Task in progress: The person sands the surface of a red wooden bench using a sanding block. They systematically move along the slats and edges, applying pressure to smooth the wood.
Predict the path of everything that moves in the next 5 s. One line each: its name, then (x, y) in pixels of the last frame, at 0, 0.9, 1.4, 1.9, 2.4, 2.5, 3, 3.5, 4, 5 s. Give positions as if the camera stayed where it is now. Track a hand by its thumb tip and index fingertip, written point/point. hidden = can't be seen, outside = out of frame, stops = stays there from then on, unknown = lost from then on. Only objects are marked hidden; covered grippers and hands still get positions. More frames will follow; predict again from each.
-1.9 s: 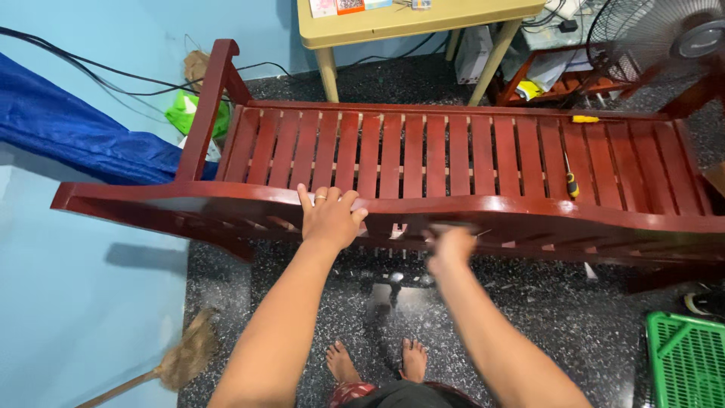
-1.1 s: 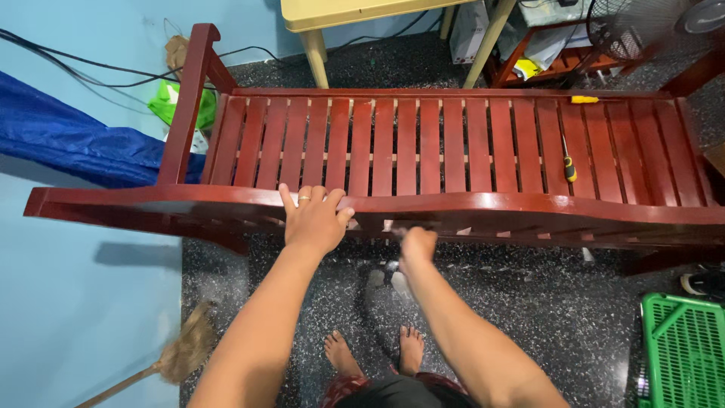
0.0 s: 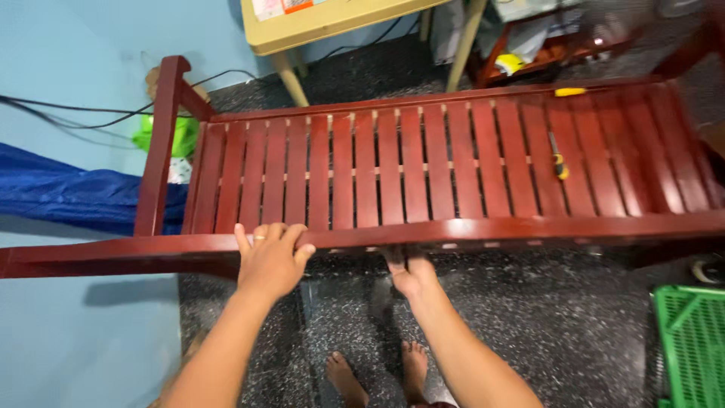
small grey-brown rag: (399, 255) (460, 255) (495, 255) (500, 255) (486, 265) (483, 267) (451, 247) (373, 252) (366, 257) (370, 259)
left hand: (311, 247)/(299, 225) (392, 234)/(377, 225) (398, 233)/(382, 227) (397, 231)/(380, 229) (402, 239)/(385, 233) (403, 235)/(385, 230) (293, 242)/(282, 219) (231, 248)/(212, 231) (233, 252)/(214, 240) (238, 251)/(216, 247)
right hand: (409, 234)/(404, 232) (440, 232)/(432, 227) (506, 241)/(500, 235) (508, 229)/(504, 225) (480, 227)/(477, 223) (487, 236)/(484, 231) (447, 244)/(455, 234) (367, 252)/(385, 239) (363, 260)/(359, 254) (369, 260)/(369, 259)

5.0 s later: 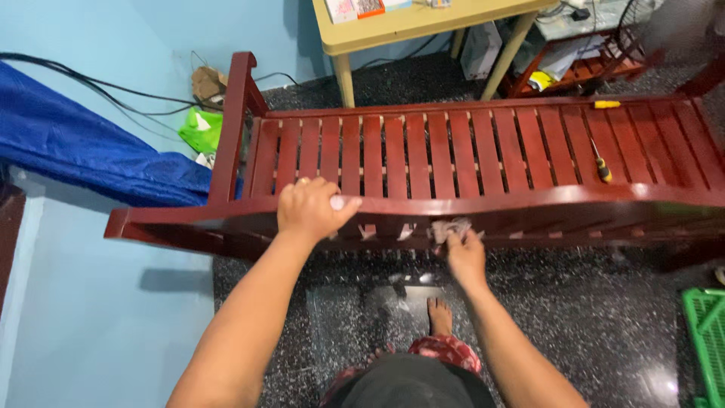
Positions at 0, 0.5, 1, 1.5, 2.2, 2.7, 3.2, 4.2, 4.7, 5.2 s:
small grey-brown rag: (450, 231) (404, 224) (461, 216) (331, 216) (303, 215) (220, 210) (161, 216) (192, 213) (356, 184) (239, 217)
left hand: (356, 203)/(331, 200) (359, 224)/(341, 197) (322, 223)/(300, 189) (310, 225)/(288, 187) (160, 230)/(128, 213) (139, 240)/(116, 211) (132, 237)/(110, 211) (139, 229)/(119, 208) (144, 232)/(125, 211) (142, 232)/(124, 212)
right hand: (450, 231)/(447, 232) (413, 242)/(402, 212) (460, 218)/(454, 195) (337, 219)/(324, 190) (305, 216)/(302, 188) (229, 210)/(226, 193) (157, 222)/(174, 196) (185, 212)/(203, 207) (341, 178)/(359, 188) (248, 226)/(235, 201)

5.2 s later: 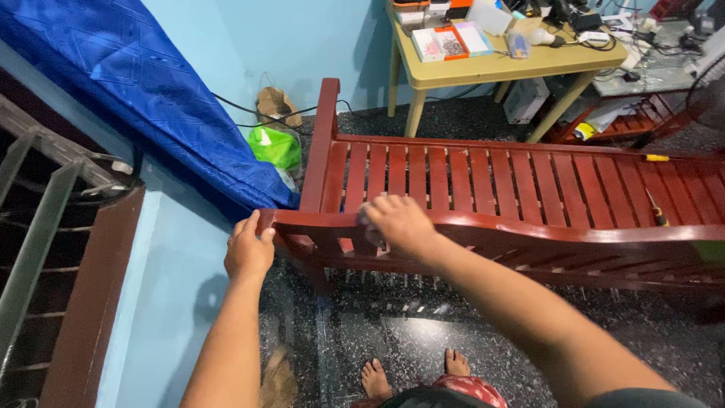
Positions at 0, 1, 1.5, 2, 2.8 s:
small grey-brown rag: (369, 222) (465, 226) (586, 252) (473, 249) (452, 252)
left hand: (272, 230)/(256, 211) (317, 225)/(299, 202) (356, 223)/(350, 221) (363, 225)/(361, 224) (368, 245)/(370, 244)
right hand: (377, 230)/(366, 207) (467, 231)/(465, 210) (566, 265)/(609, 244) (466, 248)/(485, 245) (468, 243)/(472, 241)

